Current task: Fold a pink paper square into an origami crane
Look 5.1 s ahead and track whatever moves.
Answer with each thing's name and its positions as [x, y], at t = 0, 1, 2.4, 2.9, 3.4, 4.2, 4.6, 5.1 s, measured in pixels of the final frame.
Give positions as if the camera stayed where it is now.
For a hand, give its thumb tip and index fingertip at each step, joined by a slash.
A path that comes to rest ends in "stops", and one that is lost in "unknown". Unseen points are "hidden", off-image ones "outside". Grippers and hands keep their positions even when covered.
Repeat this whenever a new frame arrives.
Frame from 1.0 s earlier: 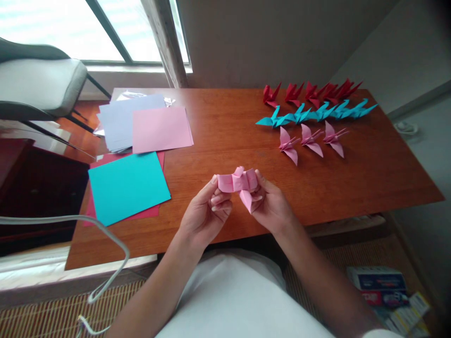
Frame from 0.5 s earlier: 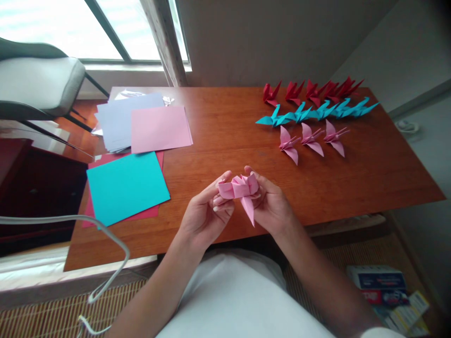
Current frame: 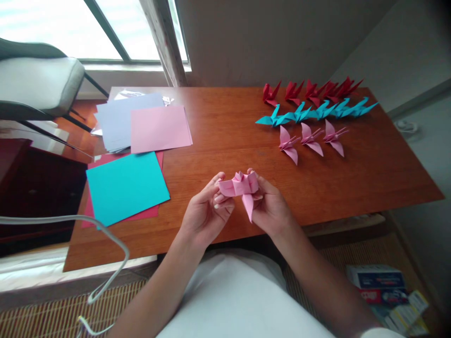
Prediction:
pink origami crane: [241, 187] [239, 192] [244, 204] [244, 201] [243, 202] [243, 202] [243, 201] [242, 196]
left hand: [222, 183]/[222, 176] [232, 194]/[235, 207] [236, 205]/[231, 218] [239, 201]/[235, 214] [240, 201]/[239, 213] [235, 201]/[229, 216] [238, 200]/[232, 214] [233, 196]/[230, 211]
right hand: [250, 174]/[249, 173] [246, 190]/[245, 190] [254, 199]/[256, 209] [251, 198]/[257, 209] [248, 201]/[253, 209] [253, 200]/[257, 209] [251, 198]/[255, 208] [256, 192]/[259, 205]

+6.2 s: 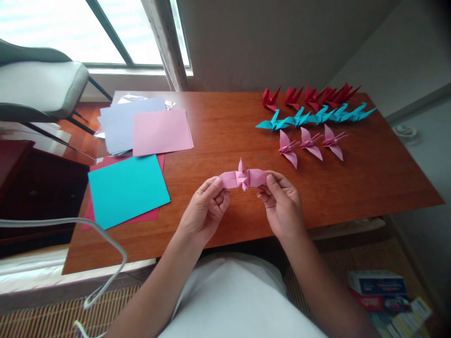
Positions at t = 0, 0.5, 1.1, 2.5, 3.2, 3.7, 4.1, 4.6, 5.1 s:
pink origami crane: [242, 178] [249, 190] [241, 183] [252, 190] [250, 200] [243, 194] [244, 194] [247, 195] [246, 201]
left hand: [224, 179]/[219, 179] [225, 186]/[224, 175] [218, 180]/[219, 176] [216, 178]/[221, 177] [256, 195]/[247, 190] [246, 180]/[240, 183] [246, 180]/[240, 183] [250, 184]/[245, 183] [254, 192]/[249, 191]
right hand: [267, 175]/[265, 174] [259, 180]/[256, 173] [262, 173]/[262, 169] [261, 173]/[262, 172] [251, 180]/[251, 178] [273, 175]/[259, 178] [259, 180]/[257, 187] [262, 178]/[257, 177] [248, 183]/[247, 184]

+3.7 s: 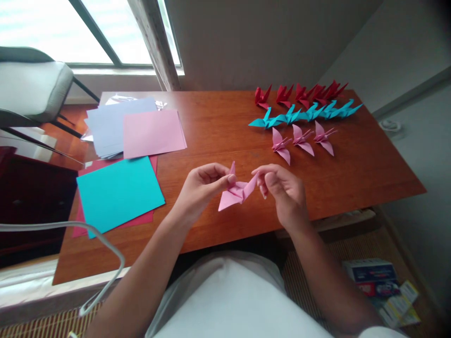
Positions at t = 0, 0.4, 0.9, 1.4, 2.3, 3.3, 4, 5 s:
pink origami crane: [237, 192] [239, 192] [241, 193] [240, 199] stops
left hand: [240, 178]/[234, 181] [240, 179]/[234, 182] [243, 182]/[239, 181] [248, 190]/[244, 189] [248, 192]/[246, 193] [250, 193]/[245, 192] [248, 191]/[243, 192] [244, 188]/[241, 192]
right hand: [265, 172]/[253, 176] [253, 178]/[251, 185] [255, 176]/[251, 175] [242, 182]/[241, 182] [245, 187]/[241, 184] [242, 184]/[241, 182] [242, 182]/[241, 181] [245, 180]/[244, 185]

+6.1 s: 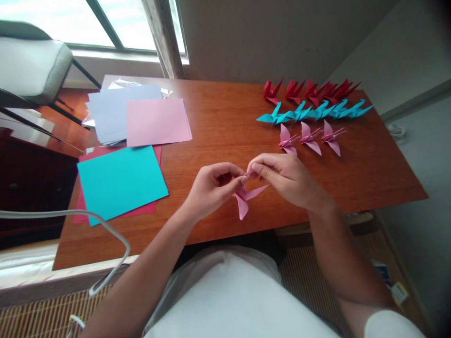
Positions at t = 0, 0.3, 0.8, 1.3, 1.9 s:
pink origami crane: [243, 195] [244, 194] [243, 188] [237, 170] [233, 167]
left hand: [255, 184]/[248, 184] [254, 181]/[249, 182] [250, 175]/[246, 179] [238, 171]/[242, 169] [234, 174]/[243, 168]
right hand: [253, 167]/[250, 179] [251, 169]/[251, 173] [253, 168]/[252, 171] [250, 168]/[251, 169] [247, 167]/[250, 168]

